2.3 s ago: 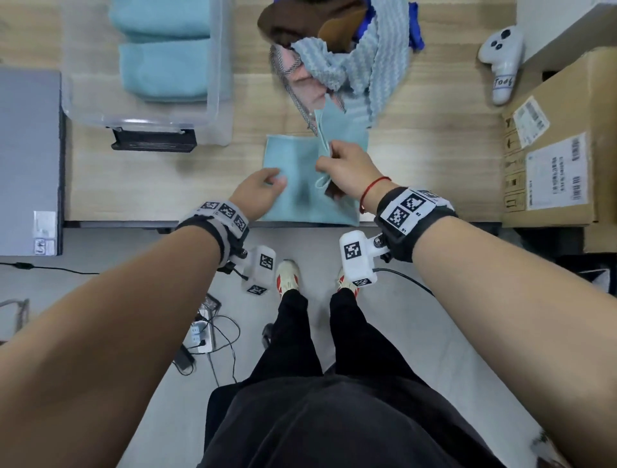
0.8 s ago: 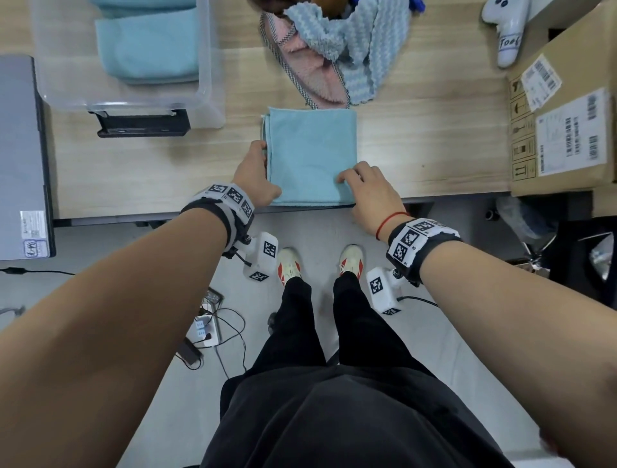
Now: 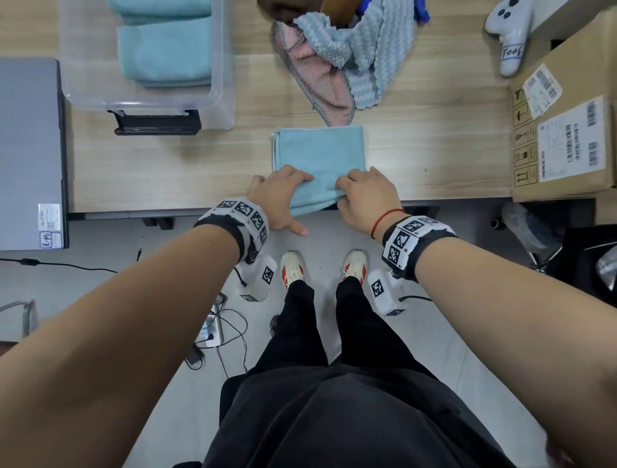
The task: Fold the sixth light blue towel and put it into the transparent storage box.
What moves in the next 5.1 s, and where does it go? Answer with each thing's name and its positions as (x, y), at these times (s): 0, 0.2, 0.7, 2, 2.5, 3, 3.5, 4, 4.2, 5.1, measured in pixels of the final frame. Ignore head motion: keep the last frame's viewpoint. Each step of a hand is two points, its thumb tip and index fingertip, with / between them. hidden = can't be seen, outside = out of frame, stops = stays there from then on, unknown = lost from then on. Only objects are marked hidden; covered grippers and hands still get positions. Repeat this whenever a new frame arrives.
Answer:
light blue towel: (319, 166) (318, 163) (317, 156) (317, 148) (326, 166) (359, 139) (327, 43) outside outside (133, 4)
left hand: (309, 232)/(309, 177) (298, 210)/(302, 174) (298, 156)/(289, 169) (288, 141)/(266, 151) (300, 146)/(298, 154) (354, 111)/(349, 119) outside outside outside outside/(121, 1)
right hand: (346, 198)/(345, 191) (349, 178)/(350, 175) (347, 167)/(354, 165) (348, 139)/(357, 133) (355, 150)/(363, 143) (344, 138)/(347, 121) (366, 33)/(390, 56) outside outside (211, 15)/(205, 7)

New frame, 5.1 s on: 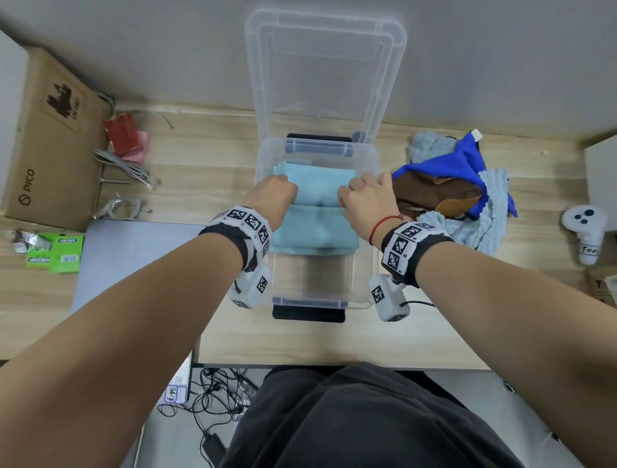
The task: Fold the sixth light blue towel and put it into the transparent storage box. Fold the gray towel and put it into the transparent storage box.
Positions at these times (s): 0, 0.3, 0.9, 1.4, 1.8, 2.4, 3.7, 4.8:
gray and white zigzag towel: (479, 222) (479, 222) (479, 222) (479, 222) (508, 229) (520, 225) (602, 226) outside
left hand: (273, 203)/(284, 202) (284, 227)/(300, 230) (342, 179)/(347, 187) (448, 202)/(459, 204) (476, 210)/(477, 211) (493, 194)/(501, 181) (543, 189)/(520, 176) (601, 289)/(585, 297)
right hand: (355, 216)/(352, 211) (331, 231)/(326, 231) (401, 184)/(388, 188) (499, 210)/(515, 205) (489, 215)/(502, 226) (497, 217)/(498, 219) outside outside

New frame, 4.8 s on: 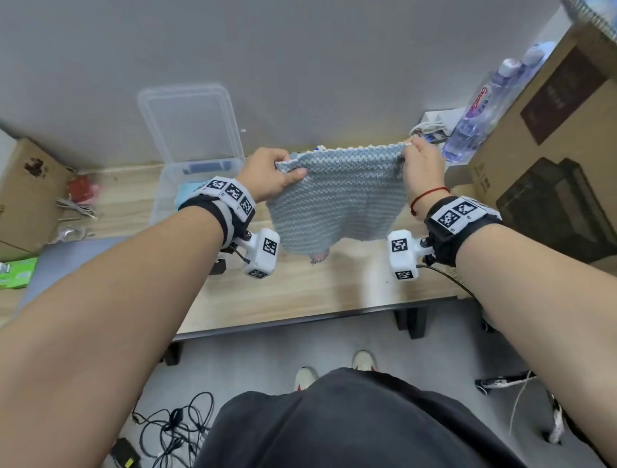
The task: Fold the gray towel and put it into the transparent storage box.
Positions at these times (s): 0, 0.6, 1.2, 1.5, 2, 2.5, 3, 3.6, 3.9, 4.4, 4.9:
gray and white zigzag towel: (337, 196) (344, 258) (344, 241) (343, 239) (341, 236) (342, 239) (343, 247) (305, 254) (304, 252) (310, 257) (316, 250)
left hand: (306, 174)/(294, 177) (315, 291)/(301, 287) (303, 245)/(294, 247) (299, 238)/(294, 244) (297, 235)/(288, 238) (341, 265)/(342, 260) (339, 282)/(340, 272) (289, 265)/(297, 278) (296, 261)/(294, 284) (299, 289)/(289, 281) (314, 264)/(295, 255)
right hand: (407, 153)/(404, 163) (393, 270)/(389, 280) (386, 239)/(384, 238) (383, 234)/(384, 236) (384, 234)/(390, 239) (365, 260)/(383, 261) (363, 251)/(363, 248) (307, 261)/(309, 255) (296, 267)/(297, 266) (327, 285)/(326, 272) (327, 299)/(327, 265)

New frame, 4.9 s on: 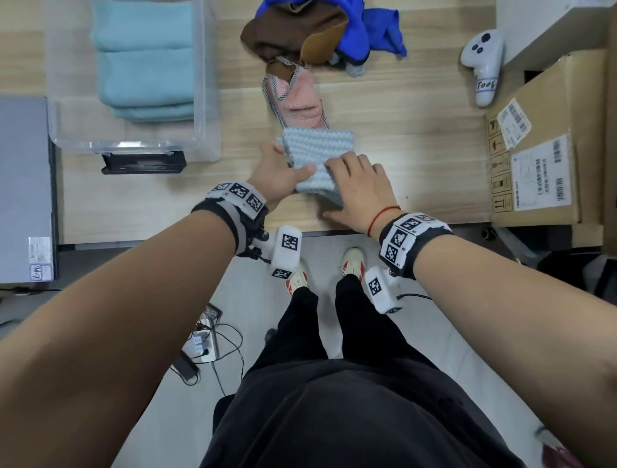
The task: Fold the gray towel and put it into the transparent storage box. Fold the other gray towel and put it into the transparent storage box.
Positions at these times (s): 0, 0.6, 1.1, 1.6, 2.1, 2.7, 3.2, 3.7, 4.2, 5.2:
gray and white zigzag towel: (319, 161) (352, 202) (354, 197) (356, 191) (356, 191) (357, 135) (231, 94) (126, 101) (158, 140) (171, 138)
left hand: (313, 170)/(287, 155) (330, 215)/(335, 208) (354, 241)/(341, 204) (340, 174)/(315, 192) (341, 173)/(320, 182) (371, 78)/(345, 107) (215, 75)/(195, 98) (104, 90)/(61, 78) (118, 118)/(133, 120) (127, 76)/(135, 82)
right hand: (327, 217)/(331, 171) (379, 234)/(372, 218) (369, 214)/(371, 200) (375, 179)/(377, 191) (371, 180)/(387, 175) (374, 113)/(393, 99) (248, 61)/(240, 51) (142, 75)/(146, 75) (180, 114)/(183, 117) (164, 50)/(151, 66)

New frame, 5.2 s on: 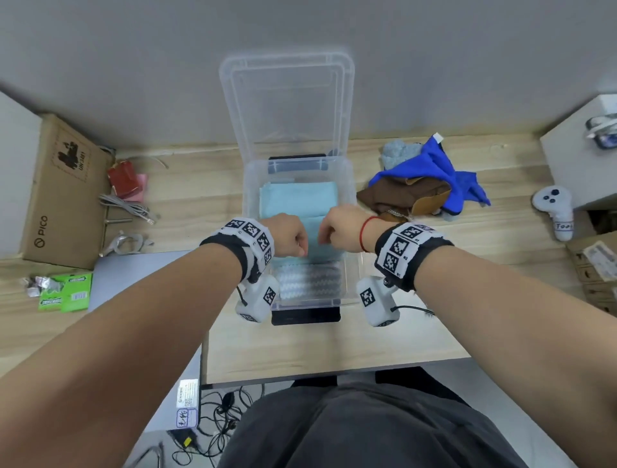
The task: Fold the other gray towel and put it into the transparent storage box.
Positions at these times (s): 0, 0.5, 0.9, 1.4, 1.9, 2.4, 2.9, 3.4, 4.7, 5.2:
gray towel with yellowish stripes: (398, 152) (398, 152) (398, 152) (398, 152) (426, 138) (456, 107) (461, 161) (490, 253) (514, 267) (473, 312)
royal blue cloth: (434, 171) (434, 171) (421, 171) (432, 188) (424, 172) (435, 171) (445, 192) stops
brown cloth: (404, 196) (404, 196) (409, 198) (408, 212) stops
left hand: (303, 251)/(304, 253) (364, 187)/(383, 193) (391, 186)/(404, 174) (402, 186)/(412, 171) (433, 134)/(435, 122) (466, 53)/(493, 44) (535, 82)/(568, 76) (509, 274)/(482, 233) (461, 263)/(454, 269) (427, 326)/(418, 343)
right hand: (336, 234)/(320, 242) (440, 185)/(425, 178) (441, 191)/(426, 156) (444, 207)/(435, 197) (447, 186)/(455, 180) (470, 143)/(469, 136) (487, 151)/(473, 117) (563, 221)/(580, 243) outside/(615, 278) (543, 320)/(547, 339)

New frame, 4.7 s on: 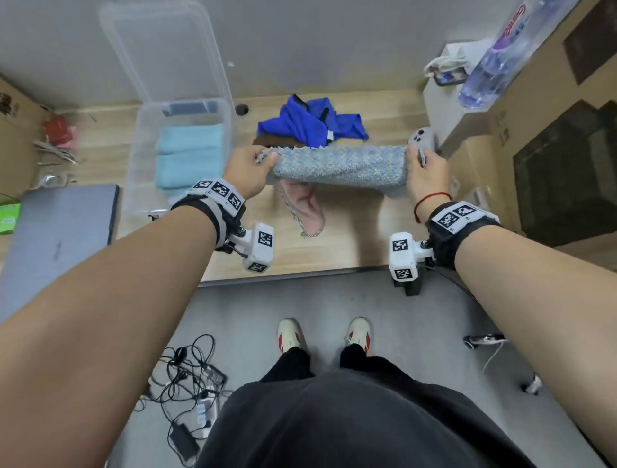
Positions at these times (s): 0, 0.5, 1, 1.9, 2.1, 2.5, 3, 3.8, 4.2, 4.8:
gray towel with yellowish stripes: (337, 167) (333, 223) (338, 215) (342, 212) (345, 208) (343, 209) (344, 209) (323, 205) (313, 201) (311, 210)
left hand: (274, 153)/(276, 163) (286, 231)/(277, 244) (292, 186)/(286, 190) (298, 194)/(289, 185) (301, 191)/(290, 176) (341, 220)/(347, 216) (339, 230)/(350, 220) (298, 204)/(308, 200) (286, 200)/(294, 210) (304, 222)/(293, 224)
right hand: (413, 145)/(408, 168) (389, 226)/(393, 243) (392, 203)/(394, 205) (392, 192)/(400, 196) (392, 190)/(409, 183) (384, 221)/(390, 227) (372, 217)/(379, 225) (350, 193)/(355, 185) (293, 219)/(292, 212) (328, 224)/(345, 210)

